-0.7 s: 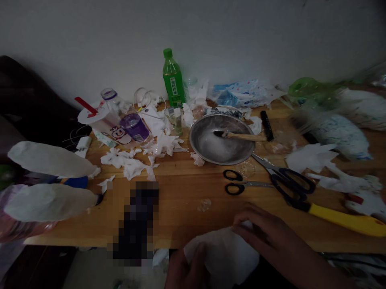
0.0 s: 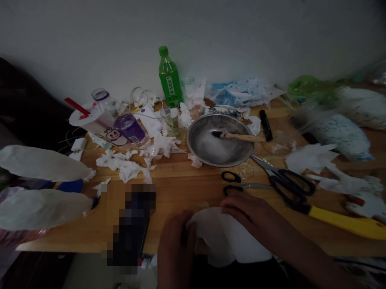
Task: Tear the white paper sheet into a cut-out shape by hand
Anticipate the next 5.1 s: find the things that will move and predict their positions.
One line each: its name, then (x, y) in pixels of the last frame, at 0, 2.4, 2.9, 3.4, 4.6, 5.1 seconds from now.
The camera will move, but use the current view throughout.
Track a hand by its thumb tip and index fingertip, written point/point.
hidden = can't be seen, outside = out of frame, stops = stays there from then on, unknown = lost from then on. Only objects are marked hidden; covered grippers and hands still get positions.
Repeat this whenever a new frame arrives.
white paper sheet: (228, 236) (212, 230) (212, 238) (211, 271) outside outside
right hand: (224, 209)/(221, 211) (207, 207)/(202, 200) (248, 252)/(229, 239) outside outside outside

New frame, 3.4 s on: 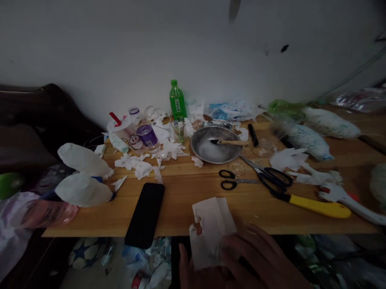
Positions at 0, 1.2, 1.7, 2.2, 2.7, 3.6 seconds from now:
white paper sheet: (211, 231) outside outside outside outside outside
left hand: (187, 241)/(210, 233) outside outside outside outside outside/(213, 281)
right hand: (234, 275)/(221, 257) outside outside outside outside outside

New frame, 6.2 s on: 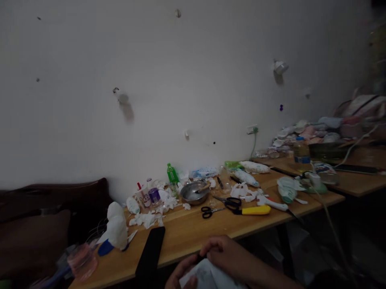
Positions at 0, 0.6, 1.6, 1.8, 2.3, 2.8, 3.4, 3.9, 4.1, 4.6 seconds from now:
white paper sheet: (208, 277) outside outside outside outside outside outside outside outside outside
right hand: (210, 258)/(200, 258) outside/(223, 281) outside/(217, 269) outside/(207, 281) outside outside outside outside outside outside

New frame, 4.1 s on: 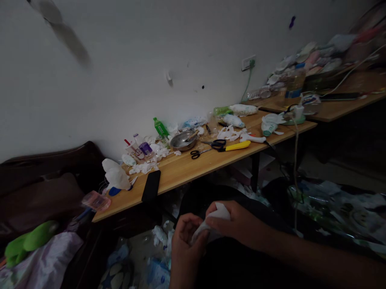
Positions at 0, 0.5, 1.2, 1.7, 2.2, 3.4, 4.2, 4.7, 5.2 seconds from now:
white paper sheet: (211, 224) (211, 225) (222, 230) (215, 226) (194, 187) (204, 205) (206, 205) (207, 209) (207, 208)
left hand: (208, 229)/(198, 222) (208, 232)/(198, 221) (205, 228)/(189, 208) (197, 208)/(183, 188) (200, 217)/(200, 206) (196, 202)/(196, 203) (195, 202)/(194, 201) (198, 204)/(196, 199) (197, 205)/(197, 199)
right hand: (207, 221)/(209, 223) (206, 219)/(210, 222) (207, 206)/(196, 196) (198, 210)/(192, 207) (194, 175)/(192, 173) (199, 199)/(199, 201) (201, 200)/(202, 203) (204, 197)/(203, 201) (206, 196)/(206, 200)

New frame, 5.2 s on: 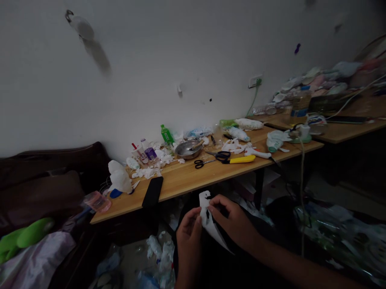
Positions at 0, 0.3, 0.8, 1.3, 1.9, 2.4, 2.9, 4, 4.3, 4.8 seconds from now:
white paper sheet: (210, 220) (212, 224) (209, 227) (209, 220) (202, 213) (200, 214) (197, 216) (194, 217) (198, 216) (202, 219)
left hand: (200, 215)/(200, 209) (201, 219)/(201, 208) (199, 221)/(205, 211) (191, 213)/(196, 204) (206, 222)/(213, 217) (199, 217)/(205, 216) (197, 218)/(200, 217) (206, 223)/(199, 214) (209, 224)/(201, 214) (208, 226)/(201, 213)
right hand: (210, 207)/(210, 211) (213, 209)/(212, 199) (208, 208)/(211, 214) (210, 209)/(209, 214) (208, 205)/(208, 212) (209, 210)/(206, 213) (209, 216)/(209, 221) (215, 230)/(212, 229) (213, 236)/(210, 231) (210, 229)/(211, 231)

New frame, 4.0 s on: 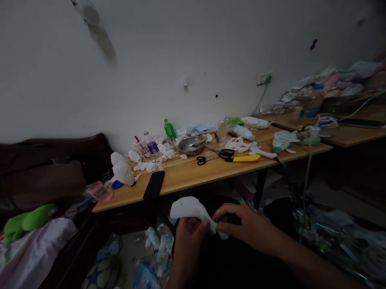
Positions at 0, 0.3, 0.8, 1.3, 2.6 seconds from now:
white paper sheet: (195, 211) (200, 211) (203, 214) (204, 215) (209, 218)
right hand: (217, 226)/(214, 224) (214, 231)/(212, 226) (212, 224)/(213, 226) (215, 221)/(215, 230) (210, 219)/(212, 222)

